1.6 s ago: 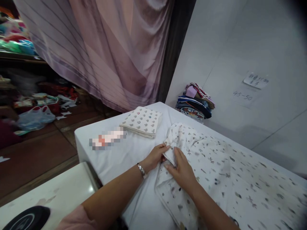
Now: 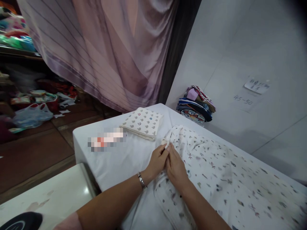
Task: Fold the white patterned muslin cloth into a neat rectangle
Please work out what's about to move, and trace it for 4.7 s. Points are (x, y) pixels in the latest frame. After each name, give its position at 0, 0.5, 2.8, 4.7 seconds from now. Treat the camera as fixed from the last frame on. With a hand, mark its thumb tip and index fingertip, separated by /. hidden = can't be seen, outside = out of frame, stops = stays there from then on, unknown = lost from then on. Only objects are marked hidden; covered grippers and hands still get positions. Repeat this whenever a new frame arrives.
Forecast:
white patterned muslin cloth: (218, 176) (203, 171) (206, 187) (172, 154)
left hand: (170, 148)/(171, 152) (131, 134)/(136, 136) unknown
right hand: (166, 156)/(167, 143) (184, 142)/(182, 140) (240, 143)/(236, 141) (166, 125)/(163, 123)

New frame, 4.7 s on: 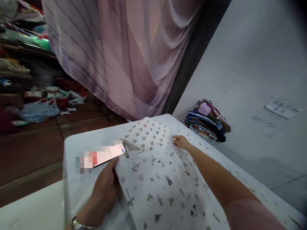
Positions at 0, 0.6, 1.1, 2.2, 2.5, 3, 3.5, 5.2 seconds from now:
white patterned muslin cloth: (180, 182) (180, 180) (179, 181) (231, 227) outside outside outside outside
right hand: (175, 142)/(172, 139) (173, 140)/(171, 141) (172, 140)/(169, 137) (180, 197)/(181, 177) (196, 225)/(197, 199) outside outside unknown

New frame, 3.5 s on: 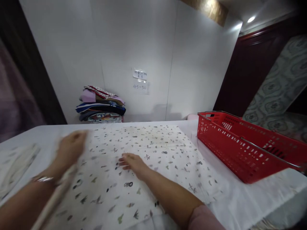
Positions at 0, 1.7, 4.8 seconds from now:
white patterned muslin cloth: (134, 163) (165, 158) (127, 178)
left hand: (107, 130)/(110, 135) (135, 202)/(147, 187) (72, 195)/(79, 186)

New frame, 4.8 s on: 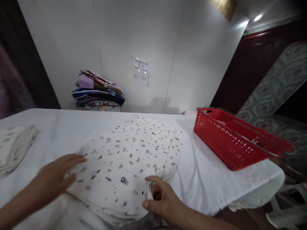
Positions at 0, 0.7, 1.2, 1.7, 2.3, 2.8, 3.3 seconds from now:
left hand: (81, 171)/(86, 165) (141, 219)/(147, 216) (141, 218)/(146, 217) (141, 219)/(146, 217) (141, 219)/(145, 218) (142, 217)/(146, 218) (148, 224)/(147, 224)
right hand: (142, 210)/(145, 182) (170, 153)/(170, 152) (166, 150)/(165, 150) unknown

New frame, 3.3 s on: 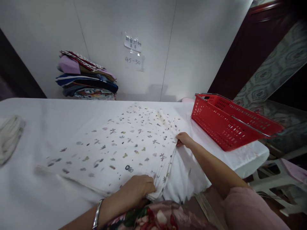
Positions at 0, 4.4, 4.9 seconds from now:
white patterned muslin cloth: (127, 147) (130, 93) (128, 113)
left hand: (150, 200)/(149, 200) (36, 19)/(37, 23) (56, 115)/(58, 113)
right hand: (175, 136)/(175, 138) (186, 71)/(189, 65) (174, 120)/(176, 117)

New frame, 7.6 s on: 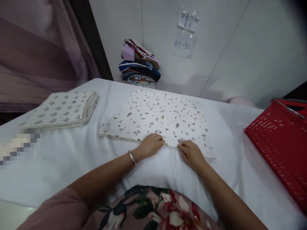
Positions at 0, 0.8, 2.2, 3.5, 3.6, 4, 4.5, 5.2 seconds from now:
white patterned muslin cloth: (161, 119) (160, 118) (161, 118) (161, 118) (161, 118) (161, 118) (161, 119) (153, 119)
left hand: (163, 145)/(165, 144) (164, 141)/(164, 142) (162, 141)/(163, 141) (164, 143)/(165, 145) (164, 142)/(165, 145) (164, 144)/(165, 145) (166, 147)/(167, 148) (171, 145)/(174, 145)
right hand: (182, 150)/(177, 148) (185, 146)/(179, 144) (183, 148)/(178, 146) (184, 149)/(180, 150) (182, 151)/(180, 149) (185, 148)/(182, 149) (185, 150)/(181, 151) (187, 152)/(183, 149)

